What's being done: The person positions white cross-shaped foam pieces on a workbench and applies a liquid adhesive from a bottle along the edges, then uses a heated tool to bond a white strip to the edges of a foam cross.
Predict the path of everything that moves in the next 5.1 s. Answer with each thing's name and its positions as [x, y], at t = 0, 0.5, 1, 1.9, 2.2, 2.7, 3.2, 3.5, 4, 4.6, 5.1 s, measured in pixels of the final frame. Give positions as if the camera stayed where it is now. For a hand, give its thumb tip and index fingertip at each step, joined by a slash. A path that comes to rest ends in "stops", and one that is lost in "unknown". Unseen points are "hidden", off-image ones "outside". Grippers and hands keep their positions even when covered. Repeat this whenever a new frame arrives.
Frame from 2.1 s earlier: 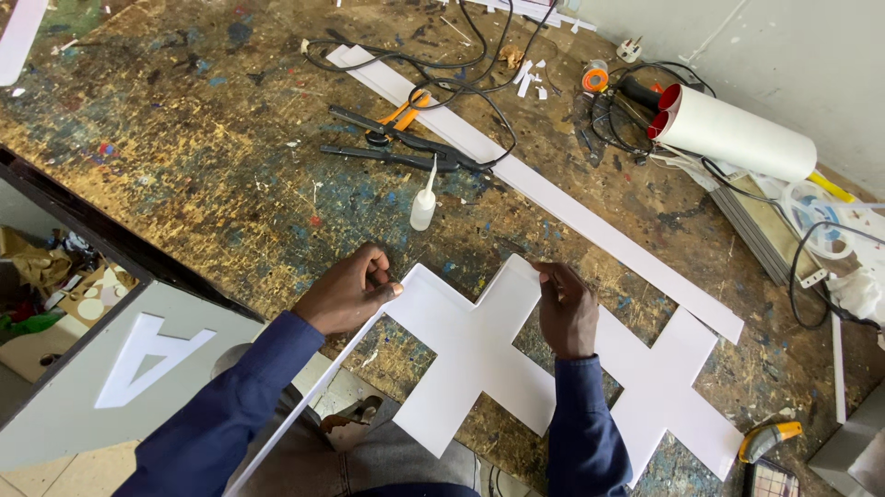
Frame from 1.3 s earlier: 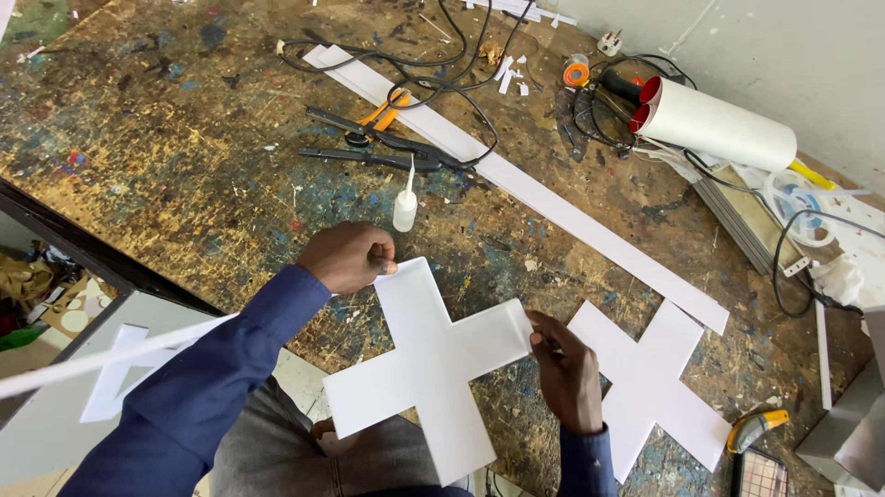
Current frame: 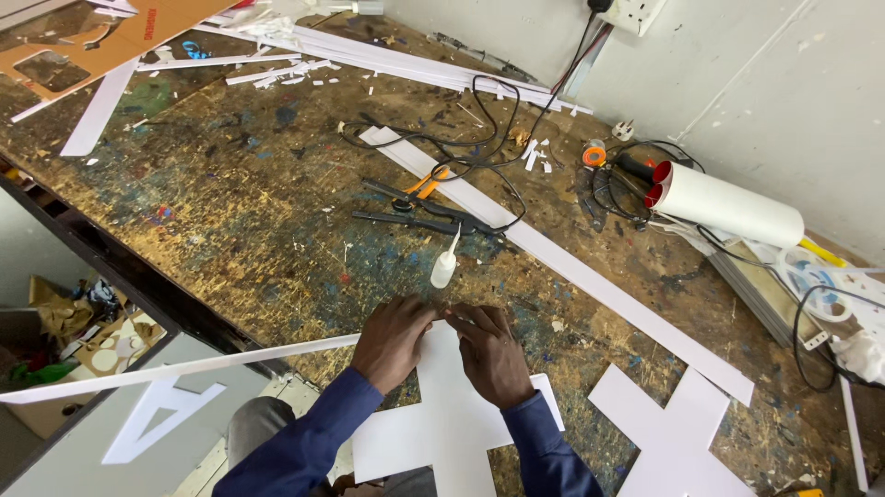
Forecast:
long white edging strip: [194, 367] [197, 365] [217, 333] [232, 329] [256, 330] [217, 332] [213, 331] [217, 332] [213, 330] [220, 331] [222, 332]
small glue bottle with long nozzle: [444, 266] [444, 266] [444, 266] [417, 260] [548, 265] [557, 284] stops
black corded heating tongs: [431, 215] [431, 215] [431, 215] [431, 215] [431, 215] [431, 215] [431, 215] [429, 221] [468, 220] [467, 233] [468, 244]
left hand: [425, 323]/[434, 322] [413, 343]/[430, 331] [424, 339]/[437, 329] [421, 339]/[436, 323] stops
right hand: [466, 337]/[446, 318] [465, 335]/[447, 317] [458, 339]/[464, 305] [417, 272]/[418, 256] [537, 279]/[551, 257] [559, 311]/[572, 291] [461, 258]/[489, 228] [466, 245]/[481, 229] [509, 194]/[510, 183] [452, 238]/[495, 180] [444, 275]/[456, 236]

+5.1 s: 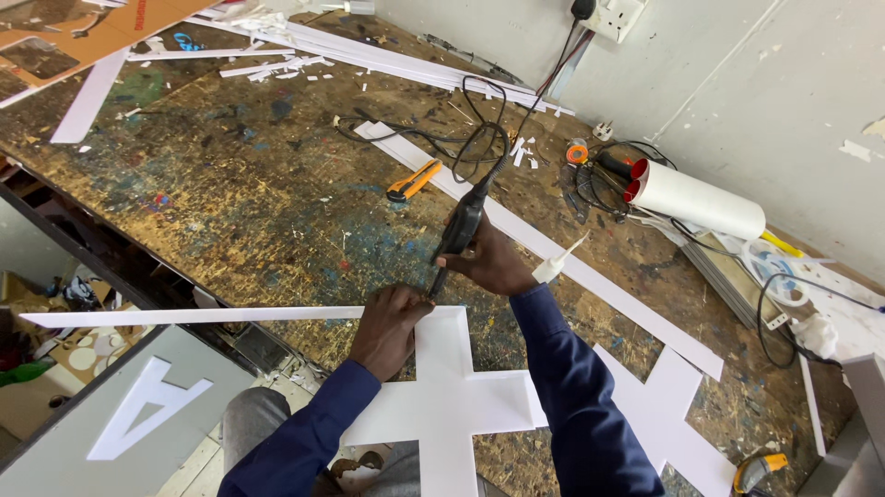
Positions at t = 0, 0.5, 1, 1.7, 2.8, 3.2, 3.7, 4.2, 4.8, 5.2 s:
long white edging strip: [221, 315] [212, 315] [223, 311] [244, 303] [242, 303] [244, 303] [239, 316] stops
black corded heating tongs: [462, 228] [485, 223] [462, 279] [455, 278] [442, 270] stops
left hand: [412, 317]/[431, 310] [406, 299]/[410, 301] [407, 306]/[410, 296] [395, 316]/[410, 294] [386, 322]/[407, 289] [395, 317]/[411, 287] [409, 324]/[412, 297] [410, 348]/[413, 301] [408, 347]/[411, 309] [404, 336]/[408, 310]
right hand: [439, 258]/[450, 221] [456, 258]/[463, 214] [429, 317]/[429, 276] [433, 335]/[440, 270] [425, 315]/[436, 274] [423, 314]/[434, 275] [424, 325]/[435, 280] [426, 316]/[430, 278] [418, 317]/[427, 273] [418, 314]/[428, 274]

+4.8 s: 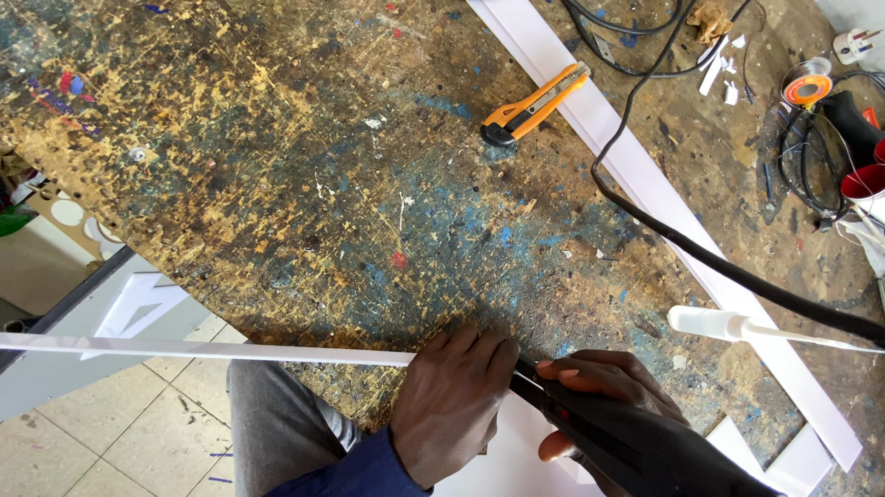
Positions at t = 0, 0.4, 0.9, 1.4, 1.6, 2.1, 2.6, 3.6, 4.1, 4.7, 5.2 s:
long white edging strip: [221, 351] [226, 351] [226, 351] [161, 361] [177, 368] [181, 369] [183, 363] [181, 355] [206, 357] [216, 356] [204, 357]
black corded heating tongs: [625, 443] [623, 436] [631, 435] [589, 409] [591, 404] [583, 379] [588, 371] [626, 425] [640, 450] [643, 451] [647, 441]
left hand: [483, 410]/[501, 368] [481, 397]/[497, 373] [508, 386]/[508, 352] [509, 387]/[521, 336] [510, 387]/[522, 327] [514, 381]/[518, 316] [512, 378]/[514, 316] [476, 391]/[503, 344] [485, 389]/[511, 349] [487, 387]/[506, 341] [501, 386]/[512, 343]
right hand: [535, 451]/[564, 372] [534, 441]/[564, 374] [537, 432]/[559, 376] [558, 436]/[551, 428] [545, 431]/[557, 399] [533, 427]/[554, 381] [534, 416]/[557, 368] [555, 428]/[539, 438] [542, 439]/[574, 384] [545, 436]/[572, 384] [553, 445]/[578, 382]

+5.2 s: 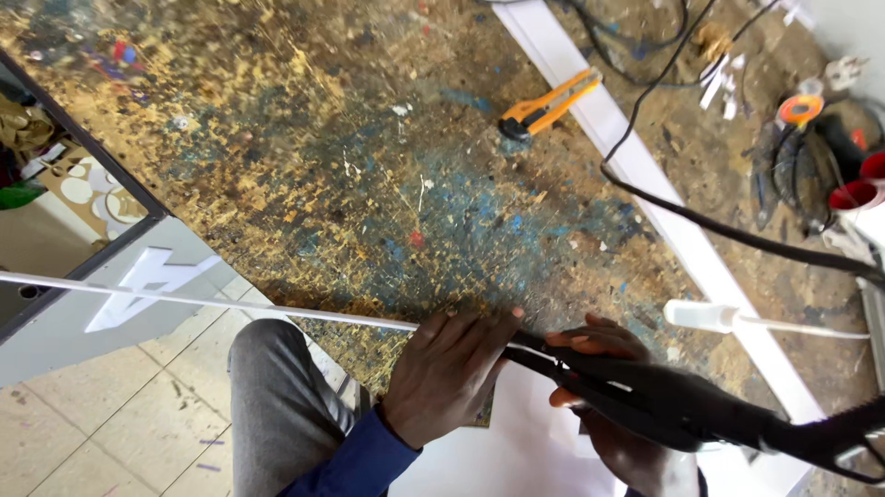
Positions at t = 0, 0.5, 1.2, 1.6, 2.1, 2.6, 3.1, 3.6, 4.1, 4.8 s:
long white edging strip: [235, 305] [249, 304] [253, 304] [254, 304] [236, 304] [233, 303] [224, 307] [203, 310] [216, 316] [215, 321]
black corded heating tongs: [639, 398] [642, 403] [639, 403] [643, 405] [634, 401] [635, 395] [621, 382] [616, 354] [608, 350] [596, 331]
left hand: [506, 352]/[518, 311] [504, 348]/[516, 308] [493, 351]/[517, 308] [505, 348]/[518, 308] [507, 350]/[517, 310] [506, 351]/[517, 309] [510, 356]/[517, 312] [509, 364]/[518, 329] stops
right hand: [552, 404]/[578, 346] [556, 397]/[581, 347] [551, 401]/[579, 346] [547, 397]/[575, 347] [543, 401]/[571, 350] [541, 399]/[573, 342] [546, 401]/[556, 361] [555, 381]/[568, 359] [555, 390]/[571, 348] [548, 373]/[563, 324]

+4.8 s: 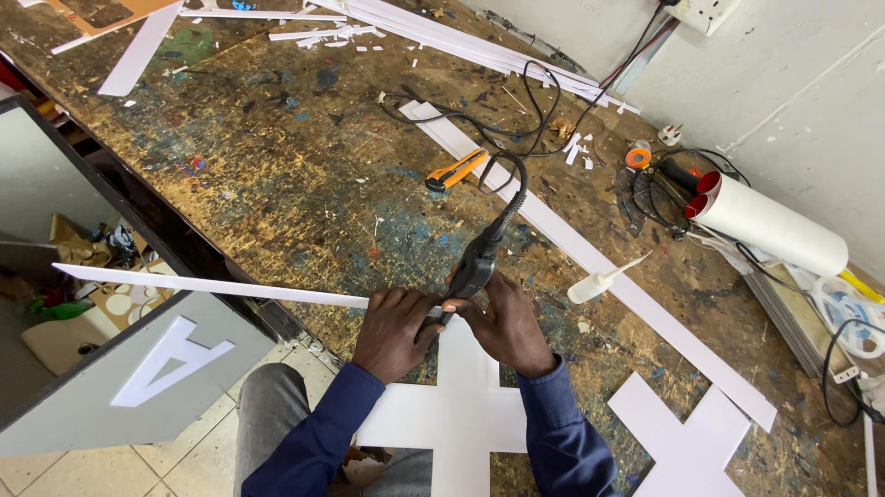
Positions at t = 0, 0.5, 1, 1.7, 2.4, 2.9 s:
left hand: [440, 324]/[441, 299] [434, 321]/[440, 300] [436, 324]/[442, 301] [437, 318]/[441, 283] [467, 308]/[469, 252] [464, 302]/[467, 252]

